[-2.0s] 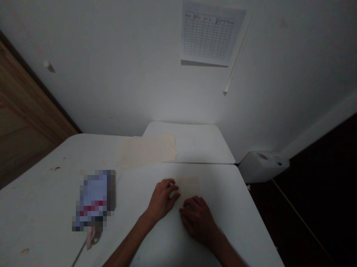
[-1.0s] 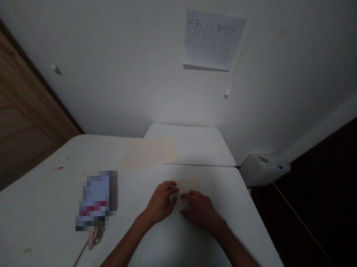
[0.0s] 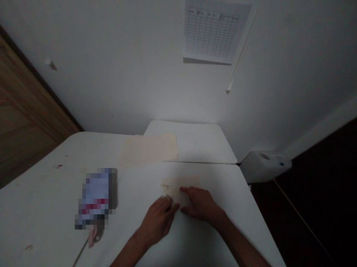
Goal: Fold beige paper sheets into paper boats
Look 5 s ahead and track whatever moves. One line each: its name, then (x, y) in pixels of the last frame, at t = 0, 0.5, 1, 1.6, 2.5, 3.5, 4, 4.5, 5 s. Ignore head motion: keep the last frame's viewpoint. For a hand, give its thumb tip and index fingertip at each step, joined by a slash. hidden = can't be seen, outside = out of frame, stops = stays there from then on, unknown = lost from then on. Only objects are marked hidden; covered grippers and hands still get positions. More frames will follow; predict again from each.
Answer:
left hand: (172, 212)/(180, 207) (175, 215)/(181, 212) (170, 208)/(177, 204) (162, 199)/(167, 195) (159, 194)/(163, 190) (168, 214)/(180, 202) (169, 214)/(181, 201) (168, 215)/(180, 202) (169, 216)/(183, 207)

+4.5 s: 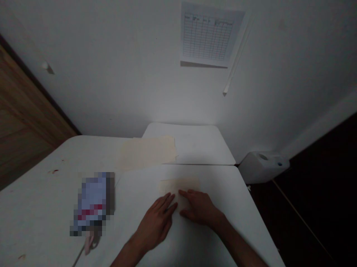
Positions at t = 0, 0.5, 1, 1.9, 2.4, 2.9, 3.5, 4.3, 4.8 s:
left hand: (167, 218)/(179, 205) (168, 219)/(182, 210) (166, 214)/(176, 206) (166, 214)/(175, 201) (172, 219)/(182, 203) (165, 216)/(172, 199) (165, 214)/(172, 198) (173, 203)/(175, 196) (181, 208)/(180, 198)
right hand: (182, 215)/(180, 191) (182, 214)/(179, 191) (182, 215)/(179, 191) (182, 214)/(179, 191) (182, 215)/(179, 191) (182, 215)/(179, 191) (183, 215)/(180, 191) (183, 214)/(181, 191) (199, 194)/(200, 179)

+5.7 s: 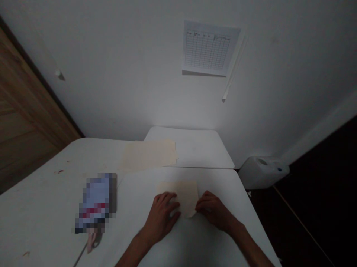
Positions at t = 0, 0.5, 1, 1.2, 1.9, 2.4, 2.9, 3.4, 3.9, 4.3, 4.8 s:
left hand: (177, 212)/(181, 207) (176, 211)/(181, 207) (176, 213)/(181, 209) (175, 213)/(181, 211) (174, 220)/(183, 216) (177, 218)/(181, 218) (178, 216)/(183, 214) (178, 216)/(182, 209) stops
right hand: (197, 210)/(194, 212) (189, 200)/(188, 201) (187, 196)/(186, 196) (184, 195)/(182, 193) (183, 195)/(180, 190) (181, 195)/(178, 193) (182, 194)/(179, 187) (182, 195)/(179, 187) (181, 194)/(179, 188) (187, 194)/(185, 192) (189, 220)/(181, 216)

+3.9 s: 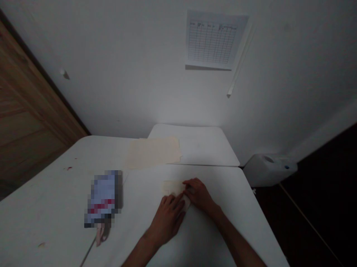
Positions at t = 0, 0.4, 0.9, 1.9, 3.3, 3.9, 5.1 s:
right hand: (186, 192)/(183, 185) (192, 191)/(189, 189) (194, 217)/(185, 213) (195, 213)/(189, 206) (202, 195)/(199, 188) (188, 199)/(184, 198) (185, 215)/(183, 196)

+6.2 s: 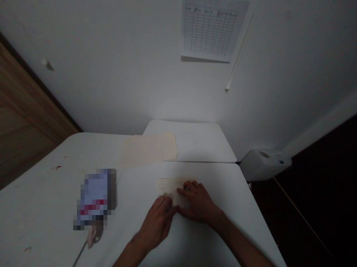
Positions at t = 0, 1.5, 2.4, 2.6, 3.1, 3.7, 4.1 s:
left hand: (171, 215)/(182, 208) (174, 200)/(176, 195) (170, 201)/(169, 202) (169, 200)/(168, 202) (162, 195)/(160, 199) (156, 190)/(154, 193) (166, 218)/(178, 208)

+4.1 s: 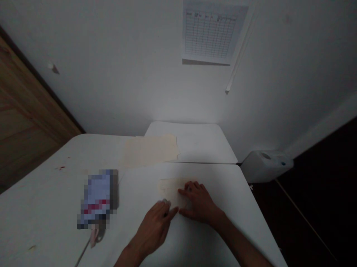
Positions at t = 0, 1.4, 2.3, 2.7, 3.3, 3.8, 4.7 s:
left hand: (168, 218)/(180, 208) (158, 206)/(167, 197) (159, 206)/(165, 197) (158, 203)/(163, 195) (157, 200)/(160, 192) (166, 208)/(172, 196) (175, 202)/(176, 197)
right hand: (180, 214)/(179, 191) (182, 214)/(179, 192) (181, 214)/(179, 192) (182, 214)/(179, 192) (182, 214)/(179, 192) (181, 214)/(179, 191) (190, 204)/(188, 194)

